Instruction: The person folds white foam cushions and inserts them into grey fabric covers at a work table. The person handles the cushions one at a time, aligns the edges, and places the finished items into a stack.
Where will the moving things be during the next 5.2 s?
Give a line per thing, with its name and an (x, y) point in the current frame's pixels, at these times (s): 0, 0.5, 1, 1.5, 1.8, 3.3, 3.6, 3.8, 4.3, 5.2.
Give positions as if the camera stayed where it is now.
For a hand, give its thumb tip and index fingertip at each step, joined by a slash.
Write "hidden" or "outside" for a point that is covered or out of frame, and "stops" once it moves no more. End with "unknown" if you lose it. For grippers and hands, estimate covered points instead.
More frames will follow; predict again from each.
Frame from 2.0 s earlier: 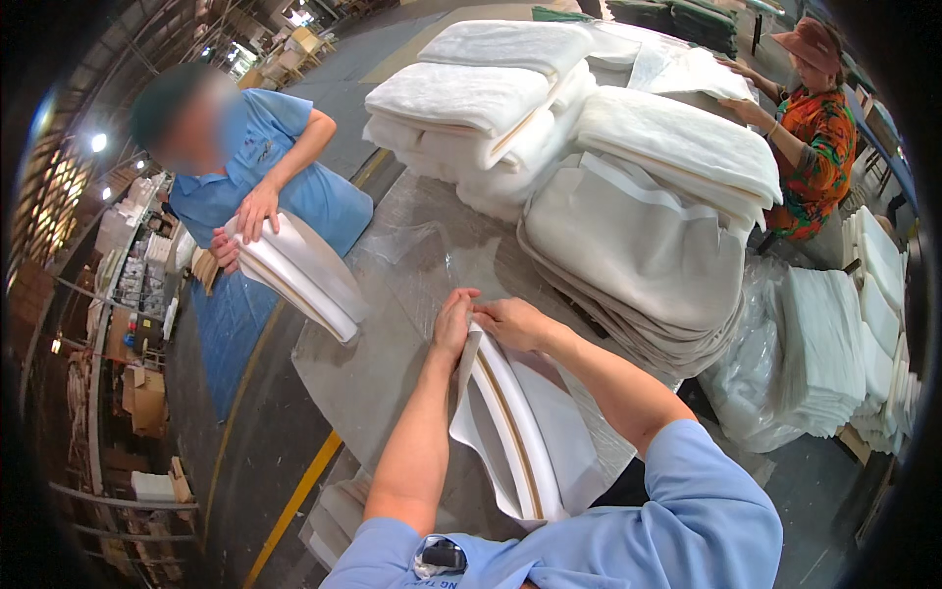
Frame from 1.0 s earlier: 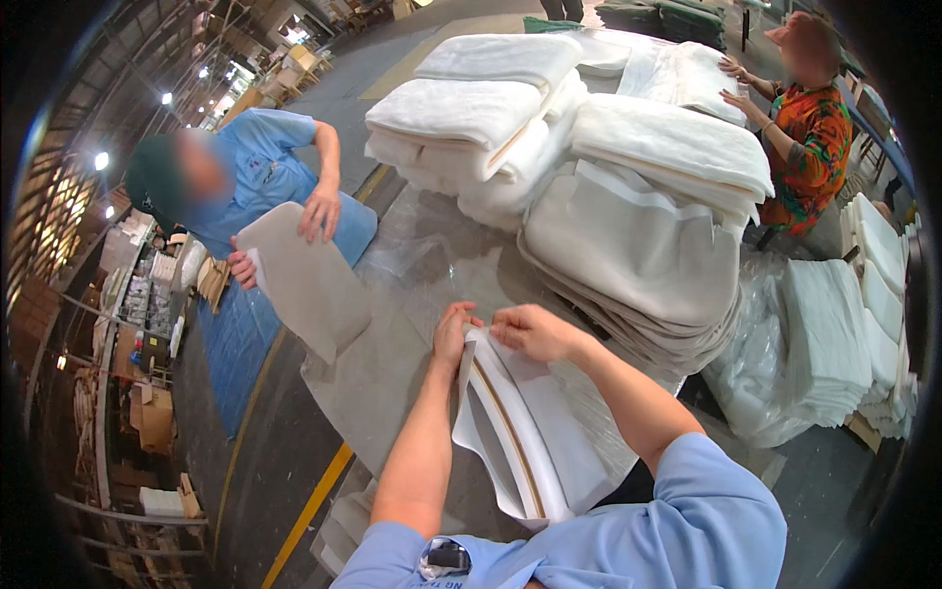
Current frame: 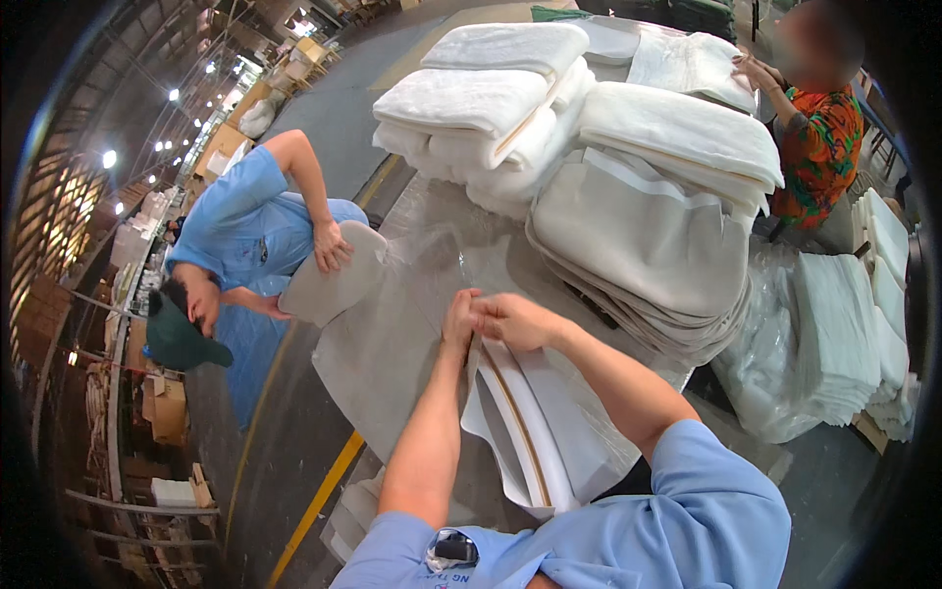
foam cushion in grey fabric cover: (533, 420) (543, 405) (514, 426) (504, 416) (542, 390) (549, 426) (550, 416) (550, 416) (550, 416) (562, 417)
small white scrap: hidden hidden hidden hidden hidden hidden hidden (511, 474) (573, 517) (412, 510)
left hand: (465, 289)/(479, 287) (476, 311)/(506, 307) (478, 423)/(508, 410) (464, 418)/(496, 405) (529, 425)/(544, 406) (570, 492)/(556, 464) (532, 473)/(523, 450) (534, 489)/(522, 469) (572, 519)/(572, 504) (408, 509)/(407, 508)
right hand: (475, 321)/(471, 323) (588, 275)/(586, 296) (506, 411)/(511, 408) (539, 403)/(533, 410) (565, 418)/(553, 426) (552, 358)/(550, 342) (553, 402)/(536, 393) (548, 493)/(524, 485) (585, 512)/(570, 512) (501, 444)/(493, 418)

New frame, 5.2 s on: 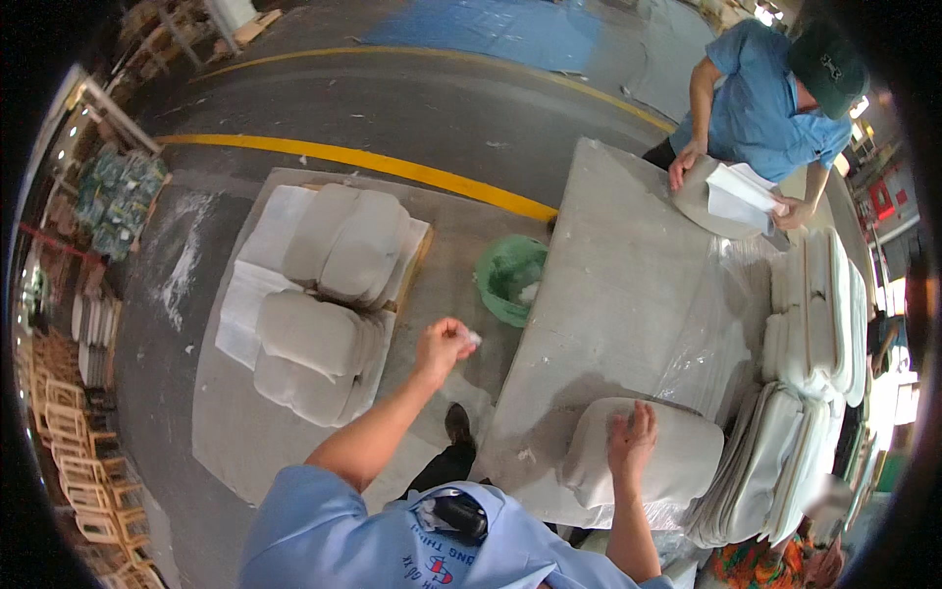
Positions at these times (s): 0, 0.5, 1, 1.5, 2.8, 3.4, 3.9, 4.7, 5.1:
foam cushion in grey fabric cover: (645, 454) (647, 461) (647, 449) (649, 451) (640, 443) (643, 443) (644, 442) (629, 429) (633, 427)
left hand: (468, 333)/(469, 331) (546, 306)/(545, 315) (527, 297)/(521, 302) (455, 266)/(455, 251) (585, 376)/(574, 363) (597, 375)/(587, 364) (605, 378)/(593, 368) stops
right hand: (618, 419)/(637, 401) (610, 430)/(629, 416) (606, 428)/(623, 413) (599, 417)/(619, 402) (703, 445)/(706, 436) (701, 445)/(705, 434) (701, 443)/(705, 432) (766, 440)/(775, 438) (799, 440)/(809, 427)

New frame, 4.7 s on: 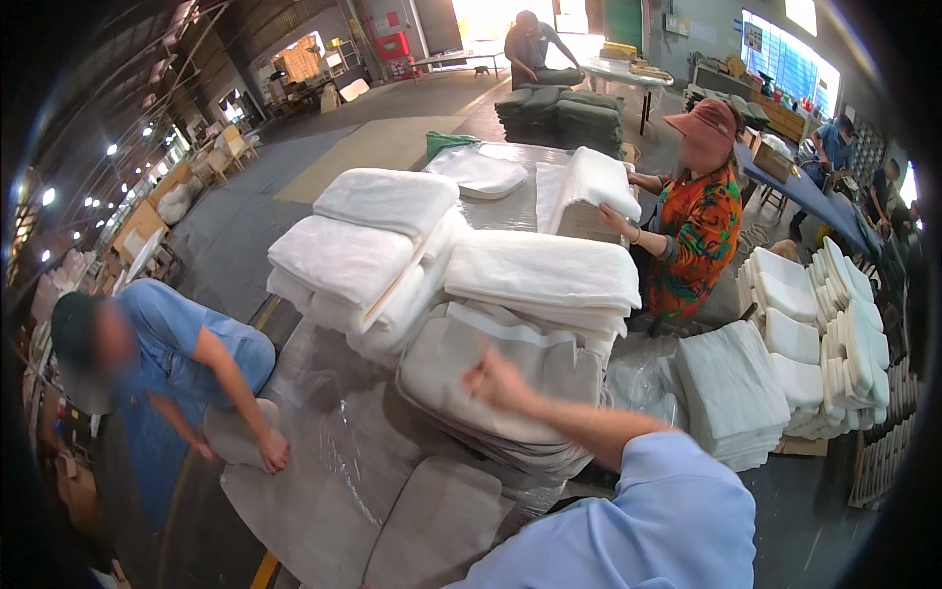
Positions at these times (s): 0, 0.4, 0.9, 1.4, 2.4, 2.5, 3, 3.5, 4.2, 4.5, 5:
right hand: (470, 379)/(481, 350) (474, 325)/(460, 307) (439, 522)/(421, 507) stops

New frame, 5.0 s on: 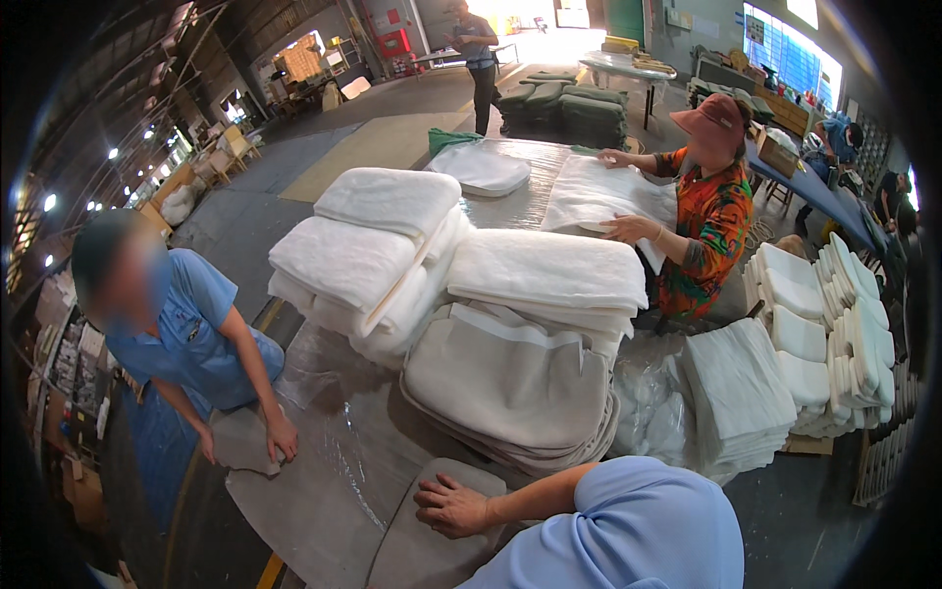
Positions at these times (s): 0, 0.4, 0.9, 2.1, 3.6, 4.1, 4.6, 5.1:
left hand: (361, 572)/(357, 576) (358, 573)/(352, 576) (358, 574)/(351, 576) (371, 565)/(363, 567) (367, 580)/(362, 584) (371, 583)/(365, 585) outside outside
right hand: (437, 527)/(420, 515) (436, 527)/(420, 515) (436, 528)/(420, 515) (540, 238)/(553, 228) (436, 535)/(421, 526) (438, 533)/(422, 524) (457, 492)/(439, 471) (460, 495)/(442, 474)

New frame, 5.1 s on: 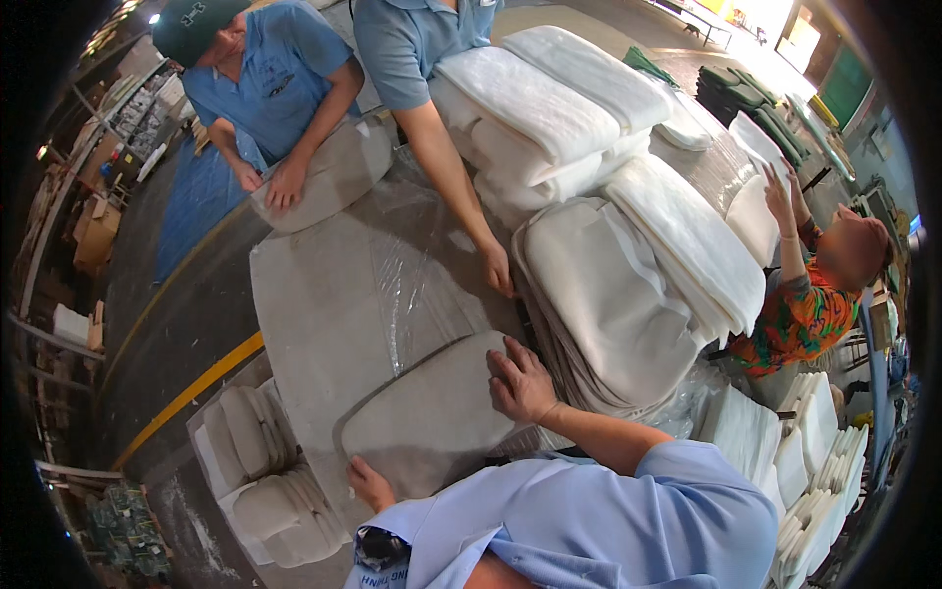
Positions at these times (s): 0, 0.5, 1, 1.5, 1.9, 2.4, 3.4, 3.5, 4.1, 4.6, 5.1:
foam cushion in grey fabric cover: (437, 417) (436, 415) (435, 413) (436, 414) (434, 415) (435, 418) (363, 531) (363, 504) (430, 206) (429, 256) (415, 441)
left hand: (350, 452)/(353, 456) (349, 452)/(352, 456) (349, 452)/(350, 455) (349, 453)/(350, 457) (350, 453)/(352, 455) (350, 448)/(354, 450) (215, 511)/(208, 460) (226, 496)/(225, 453) (262, 217)/(290, 212) (295, 308)/(303, 298) (323, 451)/(328, 454)
right hand: (496, 381)/(494, 352) (496, 381)/(494, 352) (496, 383)/(494, 354) (496, 383)/(494, 354) (496, 380)/(494, 352) (493, 372)/(503, 335) (606, 529)/(631, 463) (585, 476)/(610, 413) (590, 116)/(574, 107) (552, 213)/(555, 179) (491, 415)/(498, 390)

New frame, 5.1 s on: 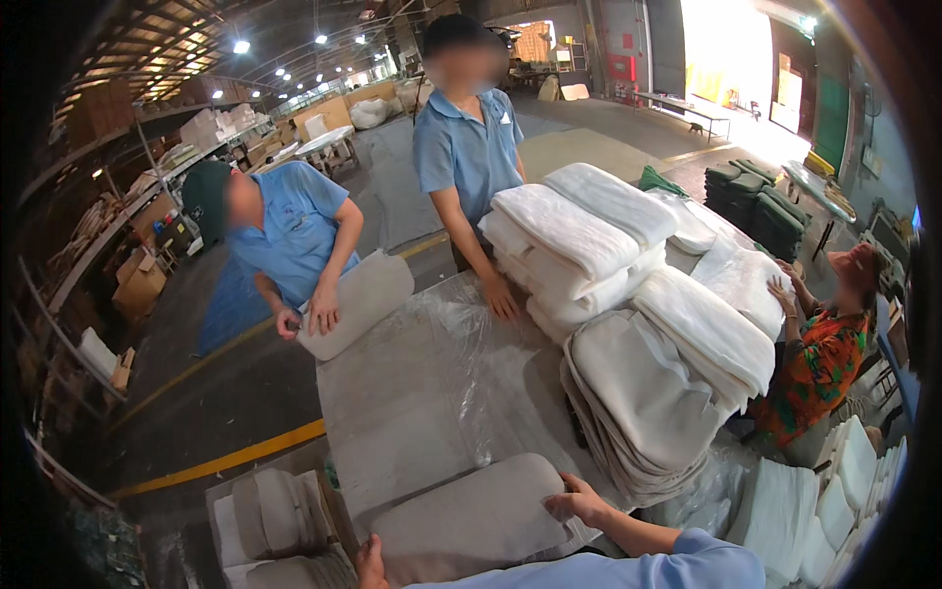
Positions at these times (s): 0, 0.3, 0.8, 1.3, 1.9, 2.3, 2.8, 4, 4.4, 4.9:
foam cushion in grey fabric cover: (471, 523) (470, 525) (461, 532) (475, 548) (494, 548) (507, 550) (506, 547) (492, 555) (507, 548) (508, 557)
left hand: (377, 527)/(378, 534) (378, 522)/(385, 527) (347, 520)/(358, 519) (369, 534)/(389, 532) (416, 556)/(426, 553) (467, 544)/(460, 529) (471, 537)/(454, 530) (436, 532)/(427, 539) (405, 545)/(397, 538) (412, 548)/(403, 548)
right hand: (546, 496)/(551, 478) (539, 480)/(554, 471) (559, 481)/(562, 487) (568, 509)/(556, 507) (568, 518)/(562, 514) (528, 517)/(539, 509) (524, 512)/(532, 505) (513, 507)/(518, 502) (561, 505)/(575, 496) (556, 527)/(573, 518)

